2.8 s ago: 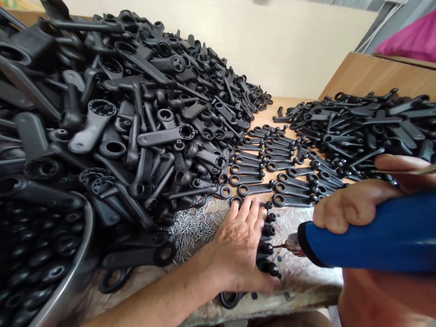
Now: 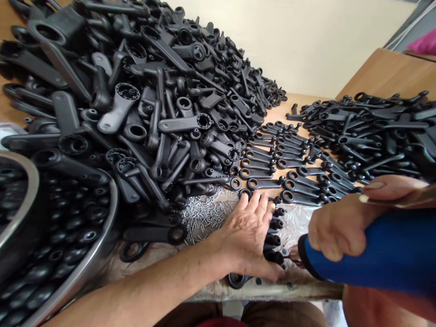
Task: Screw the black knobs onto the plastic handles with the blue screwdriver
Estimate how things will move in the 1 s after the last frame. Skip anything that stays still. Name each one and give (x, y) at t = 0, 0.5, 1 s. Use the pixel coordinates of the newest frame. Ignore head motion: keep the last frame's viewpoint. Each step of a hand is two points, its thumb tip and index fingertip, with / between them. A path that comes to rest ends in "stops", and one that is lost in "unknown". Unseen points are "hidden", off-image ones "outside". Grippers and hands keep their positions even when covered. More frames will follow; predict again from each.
bunch of black plastic handles with knobs: (269, 243) (265, 246) (264, 274)
left hand: (288, 282)/(273, 205) (287, 278)/(274, 207) (273, 268)/(284, 225)

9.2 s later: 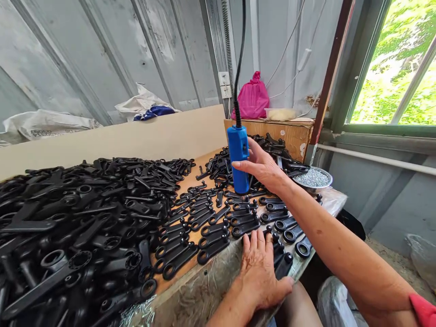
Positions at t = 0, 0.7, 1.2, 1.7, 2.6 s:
blue electric screwdriver: (238, 159) (262, 168) (284, 177) (284, 175) (289, 174)

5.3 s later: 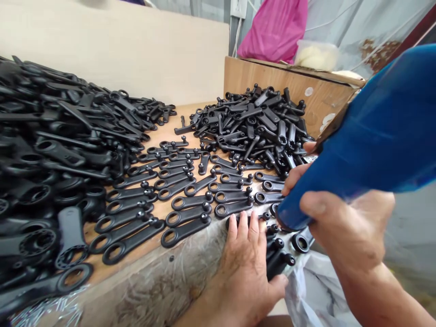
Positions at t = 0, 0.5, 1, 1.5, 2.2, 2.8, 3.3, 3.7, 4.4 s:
blue electric screwdriver: hidden (430, 158) (413, 156) (418, 158) (414, 161) hidden hidden hidden hidden
left hand: (288, 275)/(264, 222) (297, 286)/(263, 220) (290, 286)/(263, 221) unknown

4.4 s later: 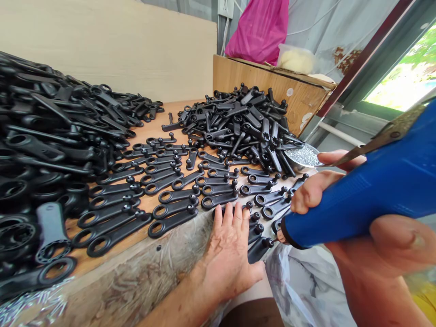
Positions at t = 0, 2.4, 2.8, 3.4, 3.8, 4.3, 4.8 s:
blue electric screwdriver: (368, 189) hidden hidden outside outside outside (417, 149)

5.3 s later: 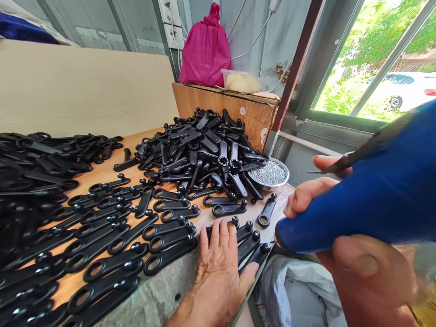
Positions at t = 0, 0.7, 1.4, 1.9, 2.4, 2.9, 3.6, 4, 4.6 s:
blue electric screwdriver: (364, 198) (366, 196) (361, 197) (352, 186) (344, 175) (335, 163) (324, 169) (307, 167) (290, 141)
bunch of black plastic handles with knobs: (245, 243) (243, 243) (243, 244) (243, 245) (245, 242) (250, 241) (248, 243) (249, 245) (256, 241)
left hand: (249, 261)/(233, 227) (247, 260)/(234, 227) (245, 260)/(233, 228) (244, 259)/(233, 227) (253, 258)/(234, 226) (256, 259)/(235, 226) (257, 259)/(235, 227) (257, 260)/(235, 226) (259, 262)/(236, 226)
right hand: (328, 257)/(307, 183) (326, 243)/(314, 170) (325, 245)/(309, 173) (298, 239)/(289, 192) unknown

